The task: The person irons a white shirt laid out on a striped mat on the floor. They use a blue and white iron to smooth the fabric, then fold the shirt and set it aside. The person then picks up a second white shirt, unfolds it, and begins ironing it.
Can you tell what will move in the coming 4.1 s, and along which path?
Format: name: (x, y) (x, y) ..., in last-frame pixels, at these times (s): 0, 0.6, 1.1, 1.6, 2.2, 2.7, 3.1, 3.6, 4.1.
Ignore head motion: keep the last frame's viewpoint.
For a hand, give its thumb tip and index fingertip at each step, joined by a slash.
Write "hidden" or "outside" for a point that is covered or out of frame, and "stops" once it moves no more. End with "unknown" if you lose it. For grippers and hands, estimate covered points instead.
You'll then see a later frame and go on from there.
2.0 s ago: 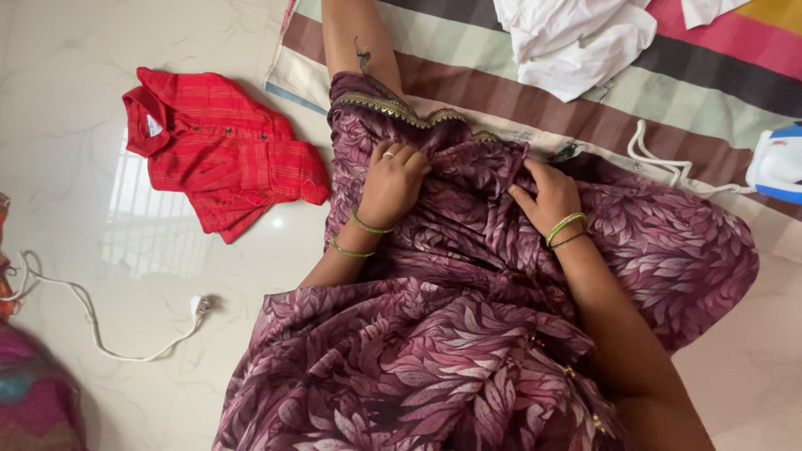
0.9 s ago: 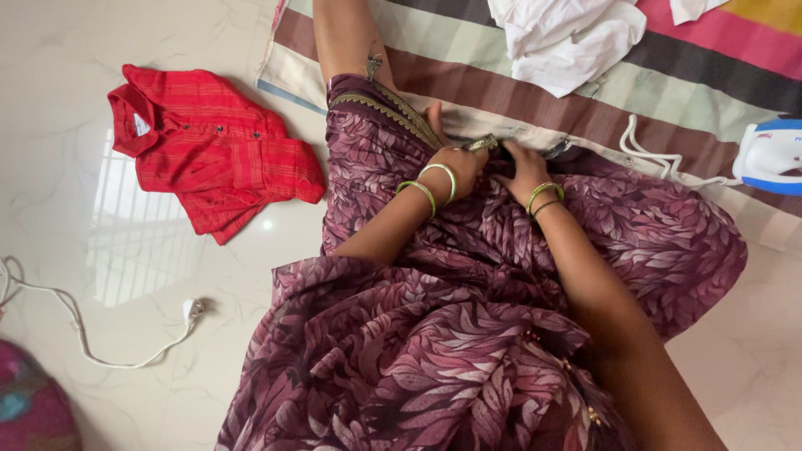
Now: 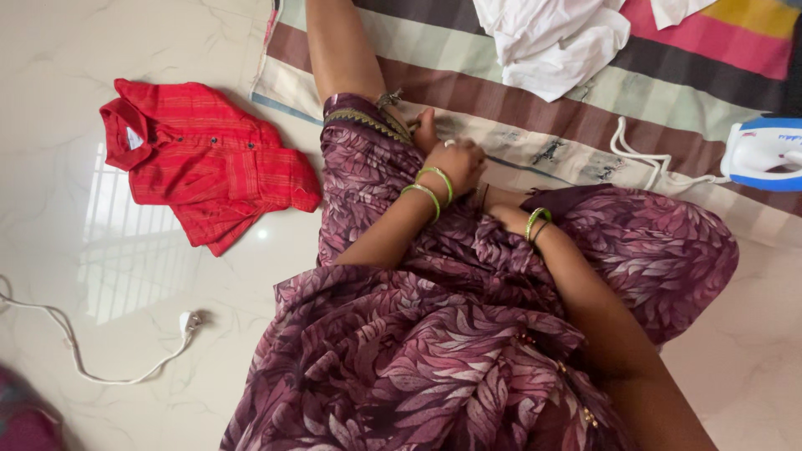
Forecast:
left hand: (480, 166)/(475, 159) (392, 113)/(399, 104) (415, 119)/(406, 116) (425, 123)/(410, 126) (443, 112)/(431, 93) (399, 97)/(395, 98) (413, 128)/(400, 126) (413, 135)/(410, 103) (488, 156)/(493, 130)
right hand: (491, 221)/(476, 214) (480, 190)/(479, 182) (445, 212)/(453, 174) (395, 221)/(410, 145) (429, 213)/(444, 188) (477, 203)/(486, 186) (477, 199)/(485, 182) (482, 201)/(492, 184) (493, 194)/(495, 181)

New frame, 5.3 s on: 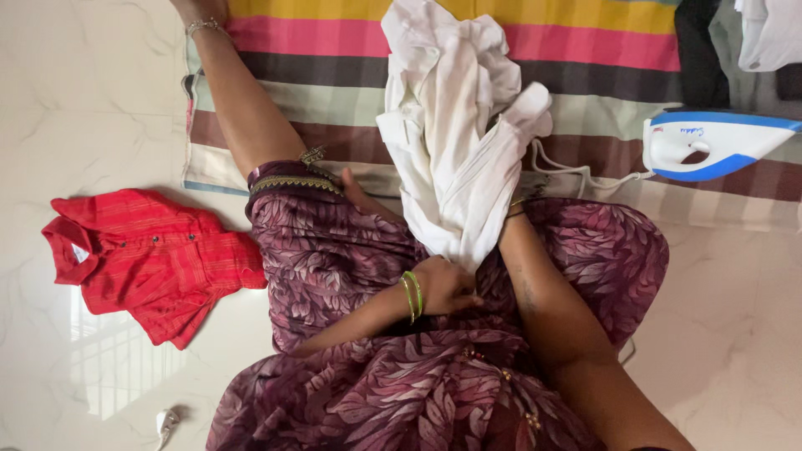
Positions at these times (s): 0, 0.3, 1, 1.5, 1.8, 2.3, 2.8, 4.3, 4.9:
white stained shirt: (454, 138) (460, 127) (452, 207) (455, 143) (456, 139) (467, 139) (459, 144) (462, 165) (469, 301)
left hand: (479, 298)/(470, 283) (462, 222)/(453, 199) (407, 152)/(416, 153) (405, 154)/(398, 147) (400, 153)/(405, 157) (378, 156)/(350, 143) (431, 183)/(427, 148) (350, 165)/(356, 146) (200, 365)/(194, 337)
right hand: (471, 144)/(465, 130) (515, 127)/(506, 115) (516, 178)/(500, 180) (490, 172)/(530, 143) (452, 197)/(450, 182) (546, 156)/(534, 145) (472, 199)/(464, 187) (580, 204)/(580, 184) (685, 191)/(684, 179)

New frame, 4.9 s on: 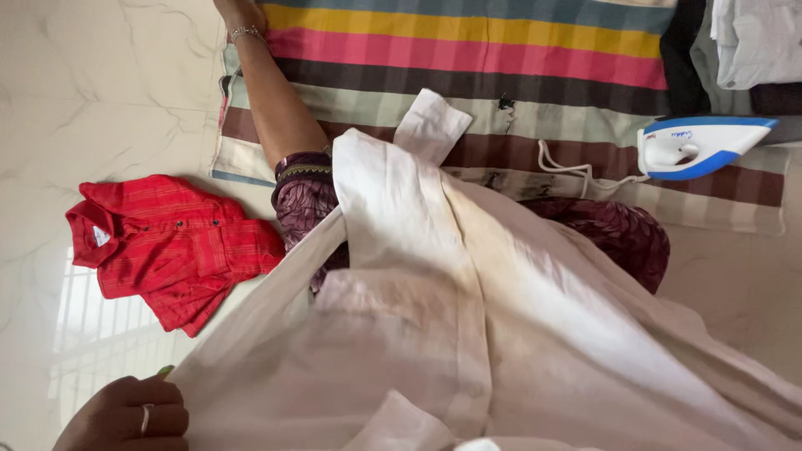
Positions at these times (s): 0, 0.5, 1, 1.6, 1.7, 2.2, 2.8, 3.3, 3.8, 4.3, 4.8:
white stained shirt: (464, 307) (465, 86) (472, 7) (427, 91) (426, 90) (421, 88) (421, 89) (426, 89) (430, 92) (433, 89) (425, 91)
left hand: (196, 367)/(191, 338) (222, 30)/(225, 17) outside (277, 154)/(274, 150) (268, 150)/(262, 146) (416, 192)/(420, 166) (406, 196)/(410, 176) (409, 193)/(407, 178) (407, 188)/(407, 179) (406, 185)/(407, 177) (405, 182)/(406, 175)
right hand: (670, 201)/(669, 189) (643, 46)/(648, 34) (723, 1)/outside (515, 178)/(514, 173) (507, 192)/(509, 184) (528, 158)/(539, 149) (573, 110)/(596, 117) (591, 111)/(596, 110) (661, 110)/(646, 105) (646, 131)/(656, 119) (603, 152)/(608, 150)

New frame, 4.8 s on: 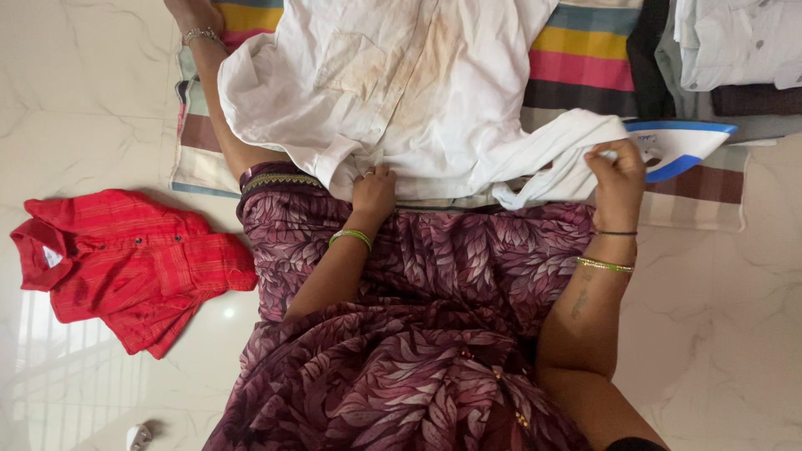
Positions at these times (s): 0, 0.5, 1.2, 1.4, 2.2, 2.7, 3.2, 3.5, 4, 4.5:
white stained shirt: (403, 94) (398, 94) (387, 84) (388, 83) (396, 96) (404, 90) (403, 86) (400, 78) (401, 80) (413, 79)
left hand: (388, 187)/(389, 180) (385, 183)/(386, 176) (325, 155)/(324, 145) (326, 154)/(324, 145) (380, 181)/(365, 179) (443, 200)/(441, 167) (467, 223)/(488, 183) (464, 224)/(487, 181) (468, 222)/(487, 184) (470, 220)/(488, 185)
right hand: (586, 154)/(591, 152) (524, 194)/(533, 168) (476, 208)/(488, 201) (472, 185)/(480, 178) (521, 186)/(514, 184) (513, 181)/(516, 180) (527, 103)/(535, 110) (541, 50)/(539, 66) outside outside

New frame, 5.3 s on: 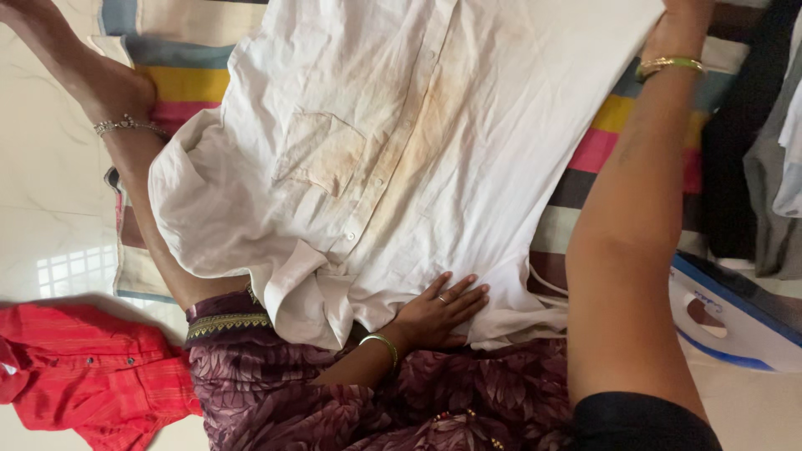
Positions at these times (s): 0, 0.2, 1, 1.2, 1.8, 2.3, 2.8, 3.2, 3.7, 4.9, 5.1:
white stained shirt: (401, 157) (405, 155) (384, 157) (381, 159) (406, 160) (397, 183) (398, 175) (401, 175) (378, 185) (379, 191) (388, 198)
white iron power cord: (546, 284) (546, 284) (546, 284) (546, 284) (546, 284) (563, 281) (616, 311) (643, 293) (671, 290) (616, 288) (616, 288)
left hand: (469, 344)/(486, 297) (469, 343)/(486, 296) (470, 333)/(484, 289) (476, 322)/(489, 282) (435, 326)/(426, 291) (420, 317)/(415, 294) (424, 312)/(417, 291) (421, 308)/(413, 289) (417, 306)/(408, 288) (401, 302)/(392, 288) (397, 297)/(385, 274)
right hand: outside outside (575, 80)/(623, 58) (530, 197)/(563, 179) (513, 264)/(525, 247) (554, 243)/(572, 228) (605, 281)/(607, 267) (639, 278)/(649, 270) (657, 309)/(662, 304) (493, 277)/(516, 263) (488, 270)/(503, 251)

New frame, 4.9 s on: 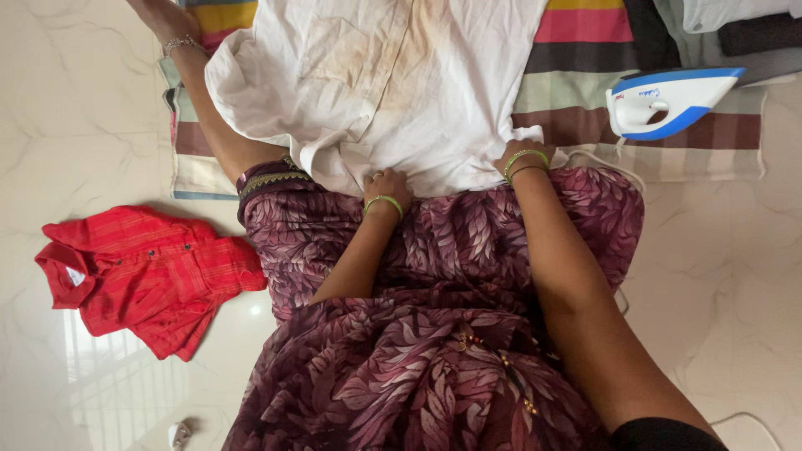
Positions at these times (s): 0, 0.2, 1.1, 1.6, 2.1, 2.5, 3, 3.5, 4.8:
left hand: (410, 185)/(402, 178) (406, 178)/(395, 158) (348, 184)/(315, 155) (332, 178)/(326, 176) (323, 151)/(318, 147) (349, 169)/(345, 156) (402, 191)/(399, 181) (410, 198)/(421, 192) (406, 191)/(382, 148)
right hand: (492, 163)/(512, 152) (486, 152)/(498, 137) (476, 173)/(487, 163) (476, 175)/(490, 171) (470, 166)/(484, 163) (428, 197)/(423, 195) (433, 194)/(440, 189) (461, 174)/(474, 170) (655, 117)/(731, 119)

